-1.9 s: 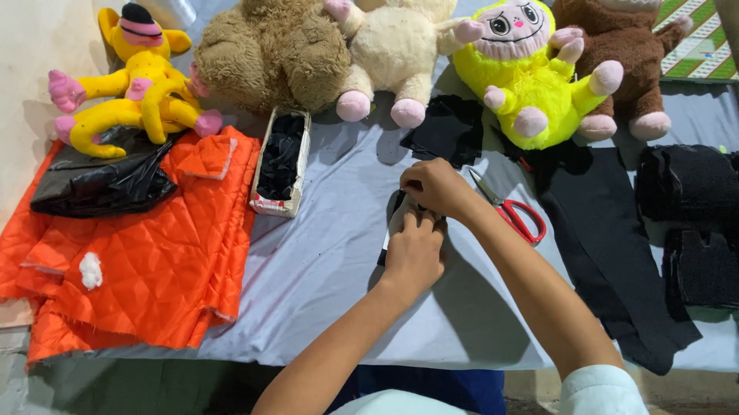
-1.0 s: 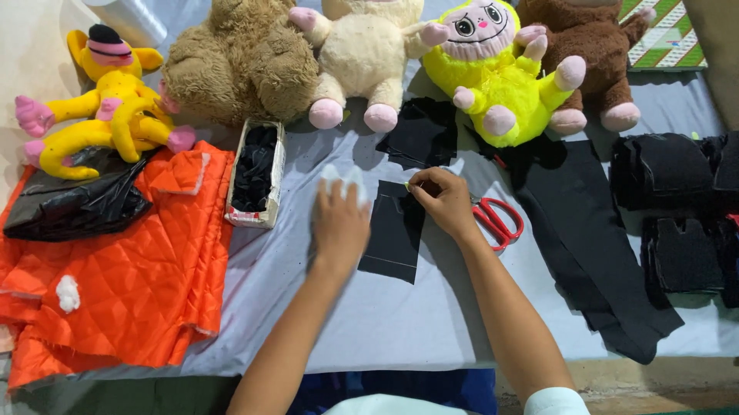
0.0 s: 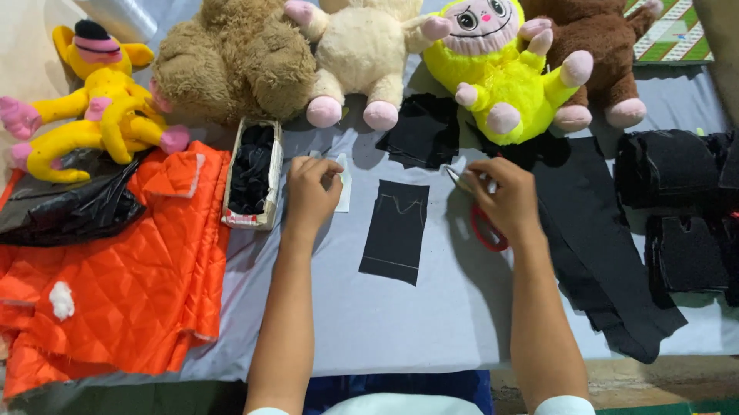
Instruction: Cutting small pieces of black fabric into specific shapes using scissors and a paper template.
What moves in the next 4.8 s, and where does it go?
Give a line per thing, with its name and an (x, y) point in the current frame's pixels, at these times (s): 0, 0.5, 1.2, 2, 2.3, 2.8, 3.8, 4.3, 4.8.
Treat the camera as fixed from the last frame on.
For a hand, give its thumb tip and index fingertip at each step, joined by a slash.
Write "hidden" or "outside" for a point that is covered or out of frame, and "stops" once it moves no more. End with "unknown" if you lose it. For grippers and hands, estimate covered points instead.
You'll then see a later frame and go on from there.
small yellow-green tailor's chalk: (403, 188) (400, 197) (375, 210) (377, 205) (378, 203) (391, 196) (420, 179) (360, 176) hidden
left hand: (335, 177)/(341, 173) (400, 200)/(401, 189) (374, 243)/(377, 192) (375, 245)/(379, 194) (375, 245)/(380, 193) (374, 245)/(379, 192) (391, 200)/(388, 168) (363, 179)/(363, 173) (393, 198)/(395, 181)
right hand: (470, 172)/(466, 167) (404, 199)/(401, 184) (382, 207)/(374, 203) (381, 207)/(370, 204) (387, 201)/(376, 200) (387, 201)/(378, 205) (428, 179)/(428, 171) (441, 176)/(438, 171) (459, 169)/(458, 167)

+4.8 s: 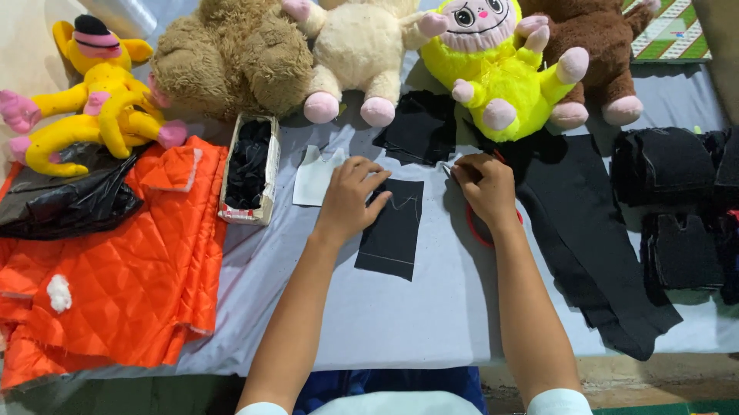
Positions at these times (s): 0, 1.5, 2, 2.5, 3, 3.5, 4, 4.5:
small black fabric piece with chalk outline: (391, 229) (391, 229) (388, 217) (383, 214) (383, 205) (375, 204) (391, 168) (391, 195)
red-handled scissors: (476, 214) (476, 214) (476, 214) (484, 208) (459, 197) (433, 193) (436, 190) (431, 185)
left hand: (389, 193)/(391, 176) (389, 191)/(384, 182) (381, 177)/(379, 169) (383, 180)/(391, 172) (376, 173)/(390, 160) (372, 174)/(384, 160) (365, 158)/(352, 126) (407, 183)/(400, 182)
right hand: (455, 164)/(454, 162) (453, 167)/(452, 164) (470, 175)/(470, 170) (475, 218)/(488, 195) (443, 202)/(438, 183) (410, 186)/(406, 170) (405, 201)/(408, 183) (400, 210)/(398, 190)

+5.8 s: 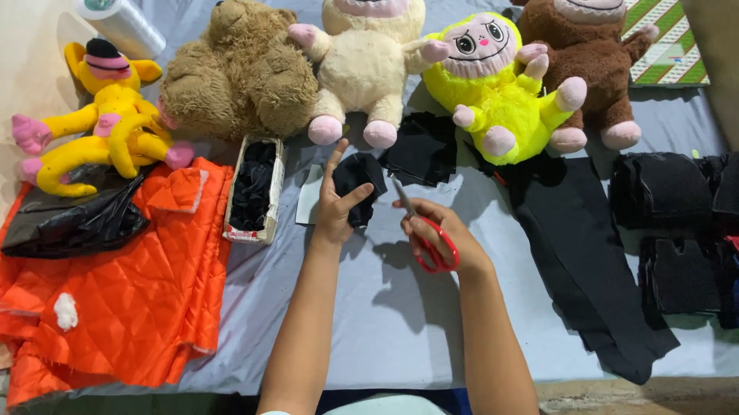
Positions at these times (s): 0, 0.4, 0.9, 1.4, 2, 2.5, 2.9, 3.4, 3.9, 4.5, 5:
small black fabric piece with chalk outline: (360, 184) (351, 180) (364, 183) (363, 182) (362, 181) (361, 181) (360, 179) (359, 180) (352, 181) (385, 200) (384, 211)
red-handled scissors: (420, 228) (415, 240) (408, 232) (408, 231) (409, 231) (409, 230) (409, 231) (409, 231) (413, 229) (430, 205) (429, 205)
left hand: (372, 186)/(342, 141) (368, 189)/(338, 138) (381, 200)/(355, 141) (384, 201)/(356, 141) (383, 200)/(354, 140) (383, 200)/(354, 140) (381, 199)/(351, 138) (380, 198)/(350, 139) (374, 194)/(344, 141) (398, 195)/(382, 155) (395, 195)/(388, 167)
right hand: (413, 220)/(396, 207) (403, 245)/(380, 219) (388, 235)/(383, 206) (387, 236)/(385, 205) (386, 235)/(386, 206) (387, 236)/(386, 206) (389, 237)/(387, 209) (389, 237)/(387, 210) (392, 232)/(391, 208) (413, 199)/(419, 180) (410, 200)/(417, 181)

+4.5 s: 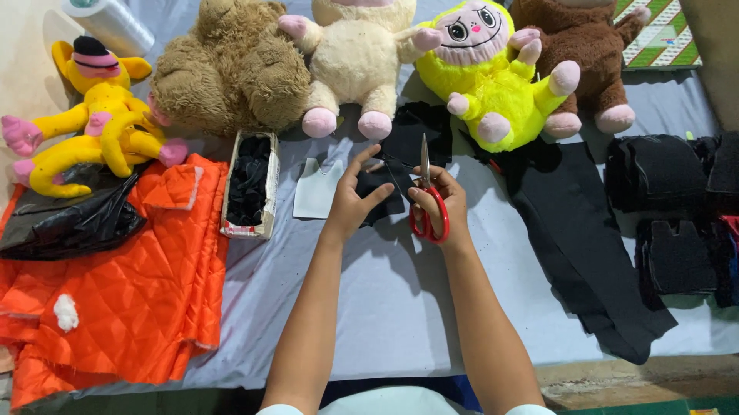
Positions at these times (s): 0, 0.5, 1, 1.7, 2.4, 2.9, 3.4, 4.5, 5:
small black fabric piece with chalk outline: (382, 191) (382, 203) (364, 188) (368, 189) (373, 190) (370, 189) (369, 190) (388, 201) (373, 194)
red-handled scissors: (427, 195) (427, 194) (428, 202) (412, 222) (413, 219) (413, 219) (412, 220) (432, 196) (424, 208)
left hand: (395, 185)/(378, 146) (393, 186)/(384, 158) (368, 173)/(366, 153) (381, 205)/(373, 153) (389, 214)/(381, 159) (388, 212)/(378, 156) (388, 212)/(379, 156) (402, 200)/(398, 166) (363, 169)/(376, 153)
right hand: (410, 189)/(415, 170) (408, 191)/(414, 171) (414, 197)/(411, 179) (391, 224)/(383, 210) (392, 222)/(389, 212) (392, 226)/(390, 214) (392, 227)/(389, 216) (412, 190)/(417, 174) (403, 206)/(405, 189)

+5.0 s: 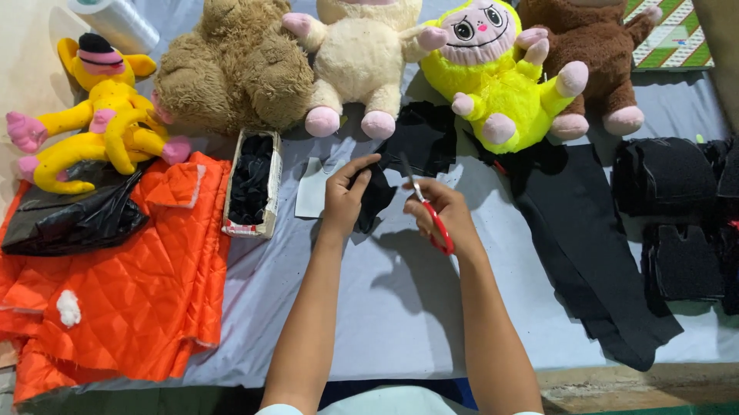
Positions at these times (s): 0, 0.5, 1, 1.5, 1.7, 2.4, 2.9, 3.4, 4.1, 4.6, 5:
small black fabric piece with chalk outline: (374, 194) (369, 192) (380, 192) (382, 191) (382, 191) (378, 191) (378, 191) (376, 195) (391, 203) (400, 212) (396, 189)
red-handled scissors: (426, 209) (415, 227) (415, 219) (415, 216) (415, 216) (414, 216) (414, 215) (424, 207) (428, 205) (445, 197) (430, 200)
left hand: (364, 169)/(378, 153) (384, 189)/(377, 155) (398, 198)/(388, 158) (399, 198)/(387, 152) (399, 198)/(387, 152) (399, 199)/(387, 152) (401, 201)/(388, 152) (391, 193)/(377, 146) (369, 174)/(376, 151) (391, 186)/(405, 175) (386, 188)/(385, 156)
right hand: (405, 207)/(406, 189) (393, 228)/(387, 217) (394, 219)/(392, 212) (394, 217)/(392, 208) (393, 216)/(392, 209) (392, 219)/(392, 212) (393, 218)/(393, 212) (401, 200)/(398, 192) (407, 204)/(409, 203) (427, 183)/(426, 183) (411, 194)/(413, 187)

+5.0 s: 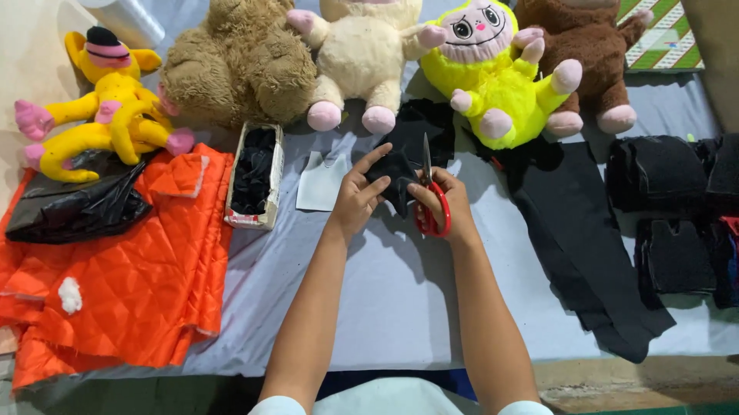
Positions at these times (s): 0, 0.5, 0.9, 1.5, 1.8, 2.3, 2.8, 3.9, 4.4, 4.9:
small black fabric piece with chalk outline: (396, 180) (396, 182) (411, 194) (403, 211) (400, 209) (402, 200) (401, 211) (372, 174) stops
red-handled scissors: (430, 190) (443, 190) (446, 189) (430, 190) (428, 190) (433, 192) (437, 187) (411, 218) stops
left hand: (386, 178)/(386, 147) (367, 162)/(382, 145) (406, 200)/(402, 196) (415, 208)/(407, 207) (410, 205)/(396, 201) (418, 209)/(409, 181) (404, 187)/(417, 178) (389, 187)/(360, 131) stops
right hand: (411, 184)/(413, 178) (428, 184)/(425, 169) (429, 181)/(430, 169) (413, 189)/(413, 179) (408, 195)/(407, 185) (412, 189)/(415, 180) (419, 184)/(416, 176) (390, 215)/(388, 227) (388, 219)/(392, 228) (385, 223)/(389, 230)

